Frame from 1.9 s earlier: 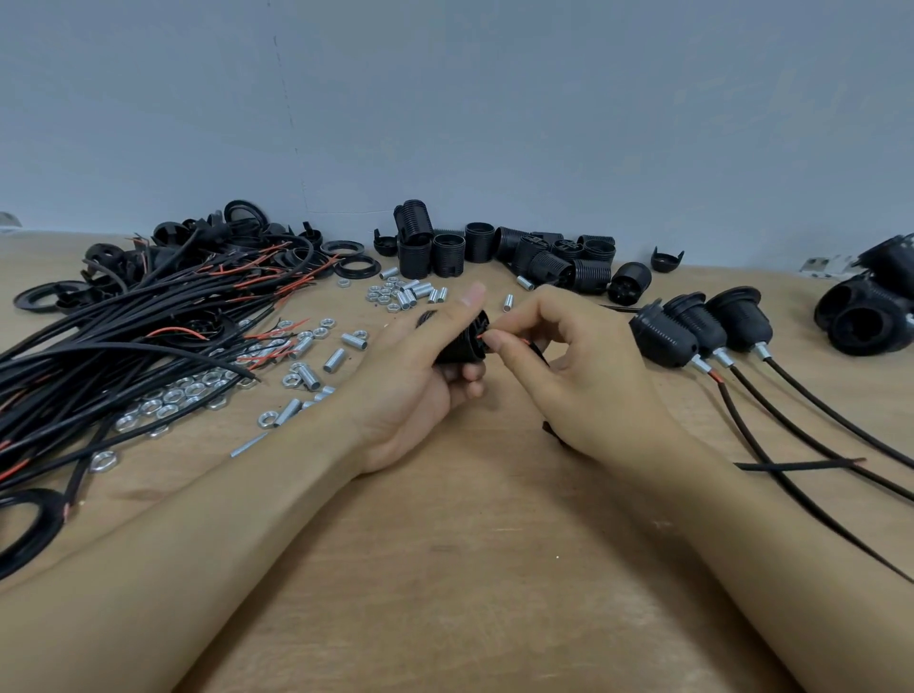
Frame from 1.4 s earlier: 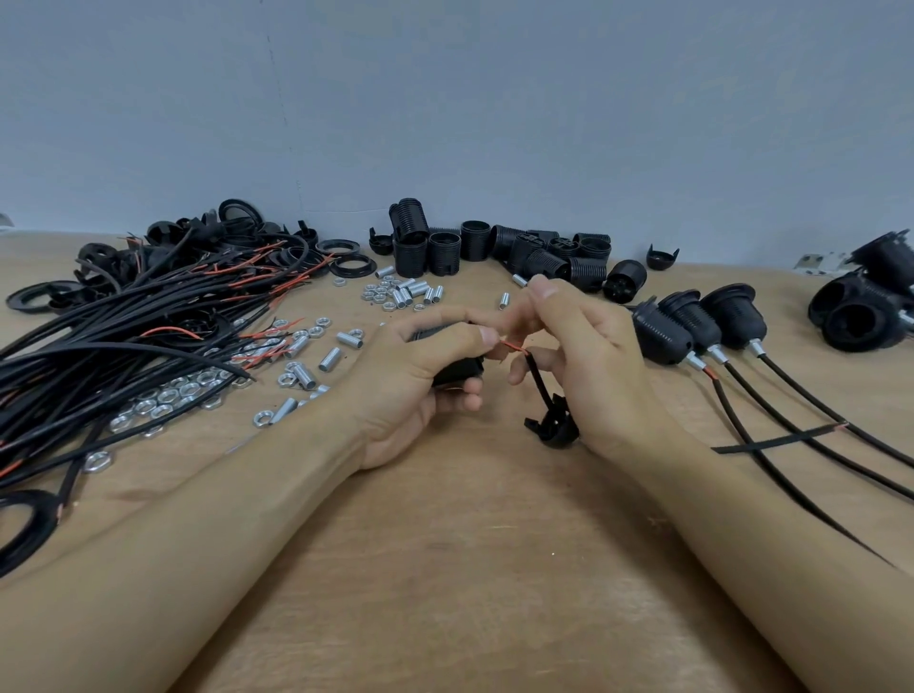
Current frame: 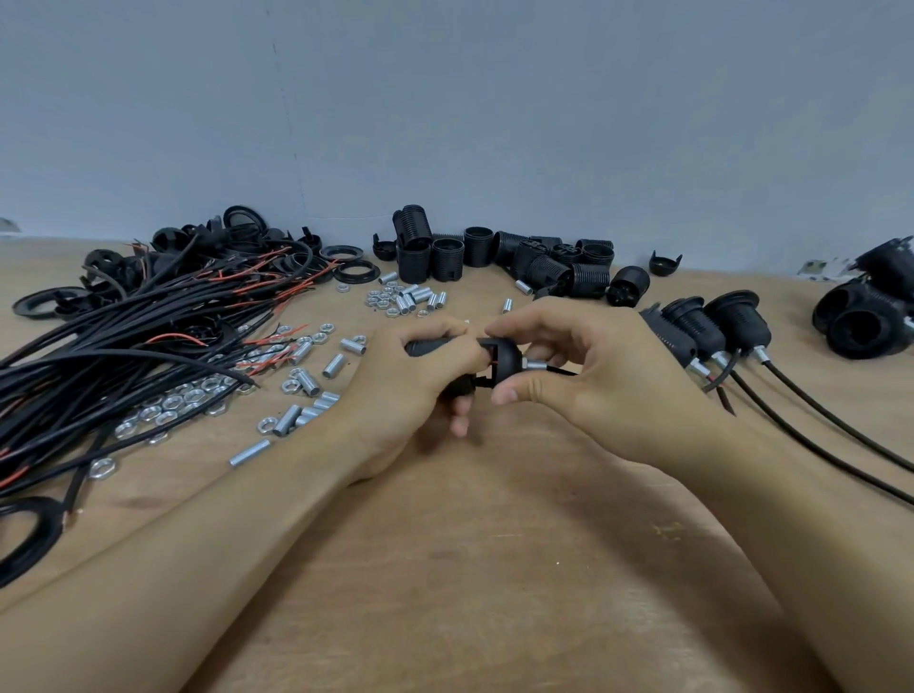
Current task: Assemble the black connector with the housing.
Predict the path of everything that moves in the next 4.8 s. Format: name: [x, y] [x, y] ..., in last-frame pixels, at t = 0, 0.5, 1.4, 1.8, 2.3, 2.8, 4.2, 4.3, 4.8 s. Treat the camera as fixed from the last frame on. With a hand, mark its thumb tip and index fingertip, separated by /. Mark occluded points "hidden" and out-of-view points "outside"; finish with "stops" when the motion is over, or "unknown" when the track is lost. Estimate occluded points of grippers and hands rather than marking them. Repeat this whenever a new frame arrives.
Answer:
black threaded socket housing: [443, 366] [449, 363] [446, 389] [456, 353] [465, 362] [465, 361] [499, 316] [495, 311] [481, 334]
black domed cap with metal stem: [504, 360] [501, 353] [480, 390] [497, 354] [504, 363] [505, 364] [537, 324] [537, 319] [526, 332]
black two-core cable: [564, 372] [560, 372] [692, 413] [716, 407] [734, 418] [738, 416] [761, 425] stops
black plastic ring: [356, 272] [356, 272] [356, 272] [356, 272] [368, 268] [377, 266] [469, 297] [465, 299] [446, 335]
left hand: [485, 359]/[487, 367] [459, 331]/[491, 347] [407, 291]/[438, 381] [419, 266]/[444, 382] [363, 281]/[359, 297] [358, 259]/[374, 256] [468, 319]/[478, 310] [478, 328]/[482, 317] [454, 287]/[476, 332]
right hand: [487, 393]/[478, 329] [483, 374]/[471, 298] [459, 398]/[443, 341] [464, 384]/[466, 347] [475, 382]/[481, 355] [474, 380]/[477, 354] [503, 343]/[518, 296] [504, 342]/[520, 293] [505, 367]/[511, 308]

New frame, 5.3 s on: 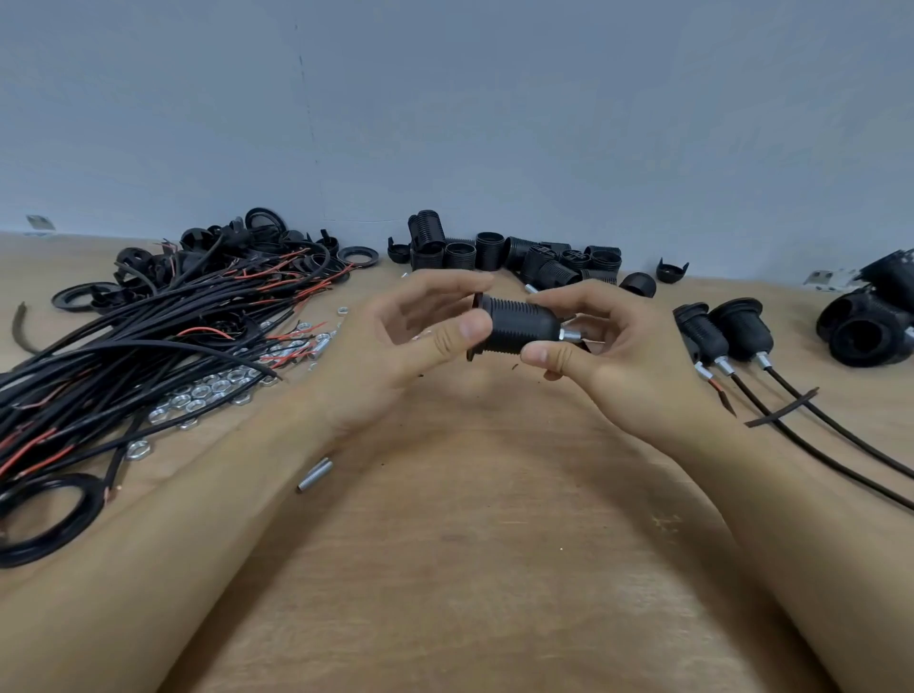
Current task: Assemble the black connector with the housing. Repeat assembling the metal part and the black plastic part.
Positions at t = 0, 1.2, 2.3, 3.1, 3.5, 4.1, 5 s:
black threaded socket housing: [507, 324] [546, 284] [654, 317] stops
black domed cap with metal stem: [544, 329] [580, 291] [674, 331] stops
black two-core cable: [768, 417] [784, 428] [805, 450] stops
black plastic ring: [477, 323] [522, 279] [646, 306] stops
threaded metal tube: hidden hidden hidden hidden [427, 363] [512, 353] [498, 347]
metal hex nut: hidden hidden hidden hidden [441, 378] [455, 367] [482, 347]
left hand: [474, 317]/[486, 281] [406, 277]/[457, 312] [412, 347]/[415, 344] [427, 363]/[441, 355] [411, 364]/[445, 352] [478, 370]/[484, 360] [478, 341]/[481, 327]
right hand: [520, 351]/[526, 306] [553, 302]/[571, 266] [505, 356]/[496, 346] [505, 362]/[495, 360] [502, 365]/[492, 365] [509, 355]/[502, 352] [501, 356]/[492, 340]

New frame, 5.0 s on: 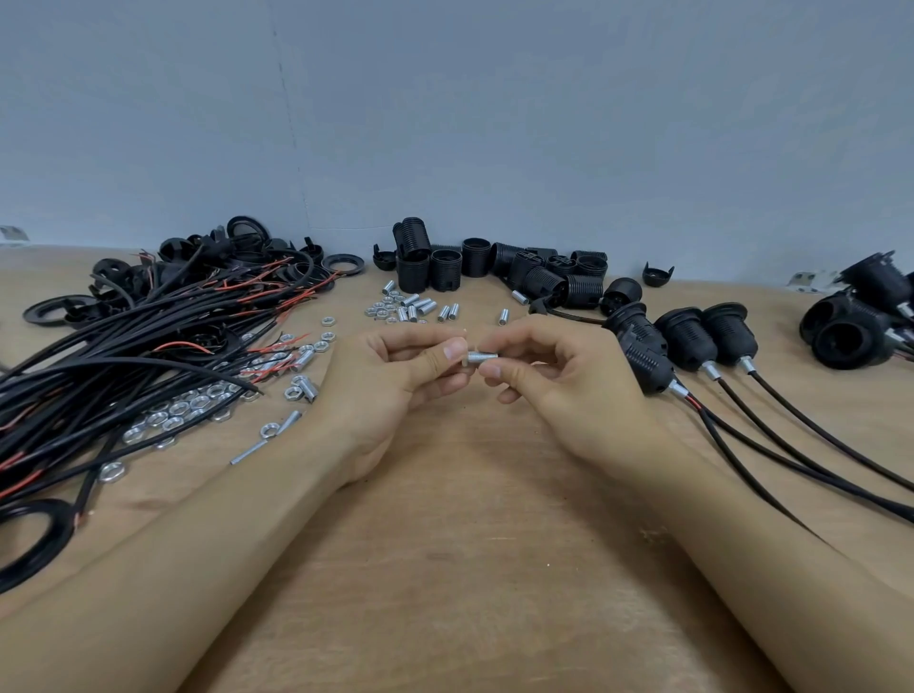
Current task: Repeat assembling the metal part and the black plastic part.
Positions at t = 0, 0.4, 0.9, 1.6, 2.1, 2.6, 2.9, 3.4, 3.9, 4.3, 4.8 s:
threaded metal tube: [483, 357] [482, 353] [487, 351] [475, 359] [481, 347] [480, 346] [485, 348] [479, 348] [481, 355] [496, 346] [503, 347]
metal hex nut: [466, 359] [476, 352] [471, 352] [467, 352] [468, 344] [468, 345] [472, 346] [469, 347] [469, 356] [488, 346] [499, 347]
left hand: [462, 353]/[465, 338] [470, 357]/[465, 328] [463, 351]/[471, 337] [460, 352]/[463, 322] [458, 343]/[463, 335] [459, 347]/[467, 335] [467, 354]/[469, 335] [466, 360]/[467, 335] [464, 382]/[468, 339] [430, 369]/[456, 306] [439, 374]/[469, 306]
right hand: [486, 367]/[477, 351] [487, 348]/[484, 352] [484, 360]/[483, 343] [480, 362]/[473, 347] [482, 350]/[486, 346] [485, 349]/[489, 346] [482, 358]/[477, 348] [478, 354]/[478, 354] [488, 335]/[483, 380] [502, 321]/[496, 369] [505, 319]/[501, 373]

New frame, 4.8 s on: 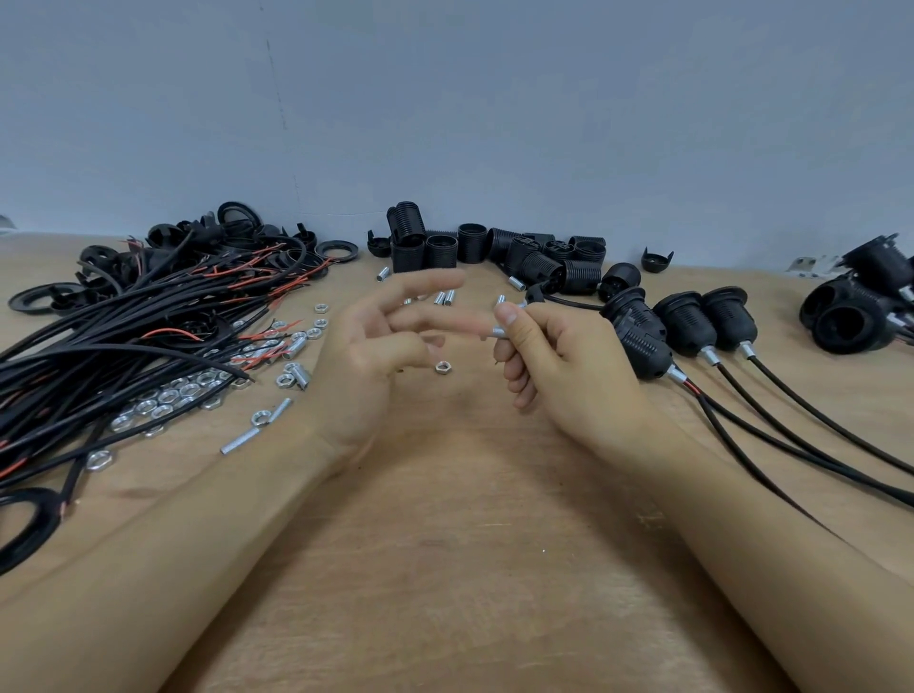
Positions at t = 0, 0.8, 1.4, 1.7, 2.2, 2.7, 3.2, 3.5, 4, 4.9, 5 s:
threaded metal tube: [498, 332] [495, 333] [490, 344] [488, 350] [475, 352] [472, 359] [468, 363] [463, 368] [465, 363] [498, 328] [497, 328]
metal hex nut: [494, 332] [491, 333] [487, 344] [482, 350] [478, 353] [475, 361] [470, 363] [466, 368] [468, 363] [488, 329] [488, 329]
black domed cap with prongs: hidden hidden hidden hidden hidden hidden hidden hidden [271, 186] [468, 334] [469, 332]
left hand: [433, 359]/[463, 289] [443, 356]/[456, 291] [445, 360]/[469, 313] [436, 350]/[461, 318] [313, 319]/[265, 275] [254, 276]/[229, 288] [208, 233]/[185, 220] [269, 234]/[239, 228] [293, 193]/[262, 160] [474, 321]/[474, 305] [473, 320]/[472, 307]
right hand: [500, 303]/[497, 358] [505, 304]/[504, 362] [499, 310]/[498, 362] [488, 321]/[487, 364] [484, 340]/[489, 366] [481, 350]/[483, 372] [477, 349]/[484, 375] [470, 356]/[477, 379] [472, 354]/[478, 375] [497, 335]/[493, 322] [494, 334]/[496, 321]

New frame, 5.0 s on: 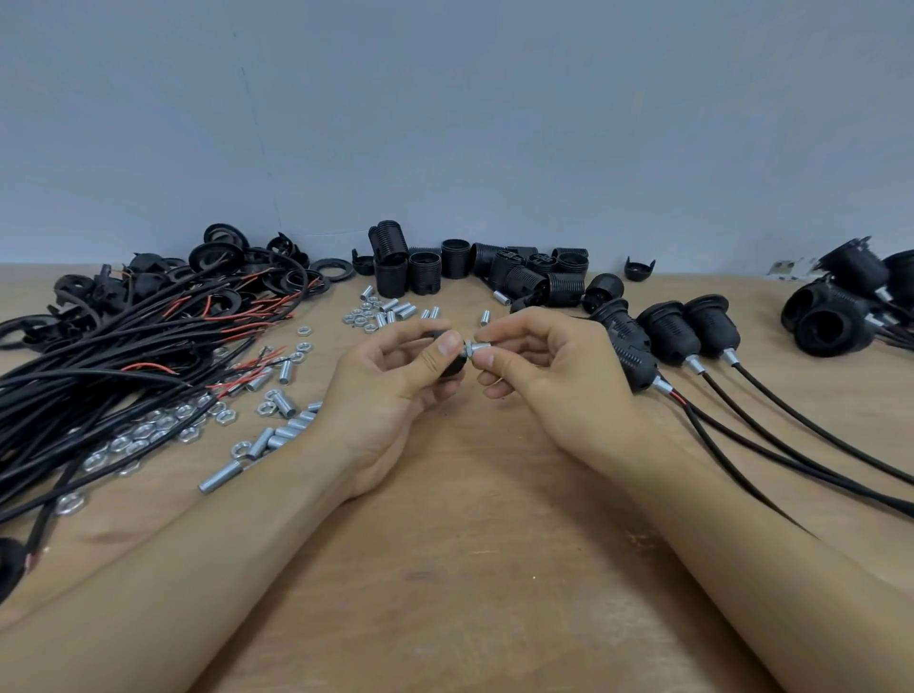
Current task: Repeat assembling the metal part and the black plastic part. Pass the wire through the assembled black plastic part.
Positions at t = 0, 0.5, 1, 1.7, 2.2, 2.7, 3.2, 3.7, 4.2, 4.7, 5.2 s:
threaded metal tube: [480, 347] [472, 355] [474, 347] [472, 351] [472, 353] [462, 351] [481, 353] [483, 356] [486, 361] [482, 363] [479, 366]
left hand: [454, 341]/[454, 326] [448, 332]/[464, 335] [442, 323]/[471, 341] [446, 335]/[455, 327] [447, 342]/[454, 330] [435, 314]/[469, 350] [452, 347]/[455, 327] [454, 348]/[457, 330] [460, 351]/[462, 333] [460, 351]/[462, 333] [444, 347]/[445, 359]
right hand: [477, 353]/[478, 340] [473, 360]/[471, 350] [480, 355]/[476, 344] [472, 357]/[462, 337] [473, 352]/[470, 357] [478, 349]/[475, 349] [499, 301]/[487, 380] [498, 305]/[497, 401] [496, 304]/[495, 399] [473, 339]/[481, 382] [470, 339]/[483, 388]

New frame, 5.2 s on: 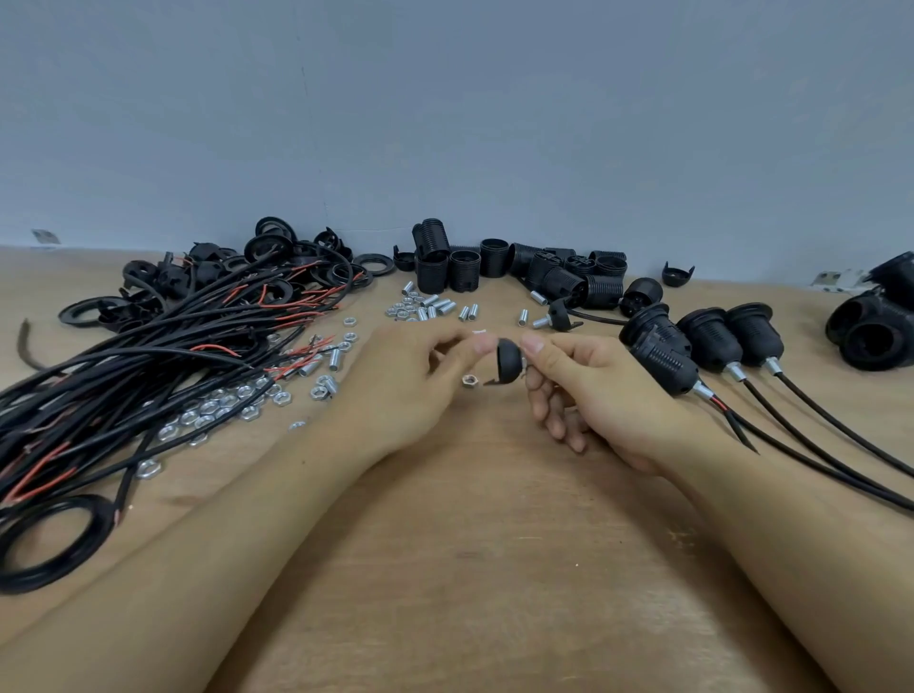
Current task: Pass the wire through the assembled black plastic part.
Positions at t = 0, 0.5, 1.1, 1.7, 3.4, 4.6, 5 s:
threaded metal tube: [526, 361] [531, 363] [581, 323] [631, 298] hidden [677, 298] [658, 300]
metal hex nut: [523, 361] hidden hidden hidden hidden hidden [651, 300]
black domed cap with prongs: [507, 360] [513, 363] [562, 305] [614, 283] [673, 280] [649, 291] [627, 299]
black two-core cable: hidden hidden [500, 333] [528, 398] [465, 328] [481, 337] [489, 343]
left hand: [493, 342]/[492, 354] [252, 330]/[257, 312] [448, 308]/[481, 306] [528, 421]/[498, 423] [468, 317]/[490, 344] [462, 334]/[495, 368] [473, 336]/[504, 379]
right hand: [519, 335]/[528, 384] [522, 333]/[532, 384] [578, 296]/[574, 345] [643, 275]/[622, 319] [676, 289]/[693, 330] [671, 265]/[687, 330] [632, 261]/[682, 336]

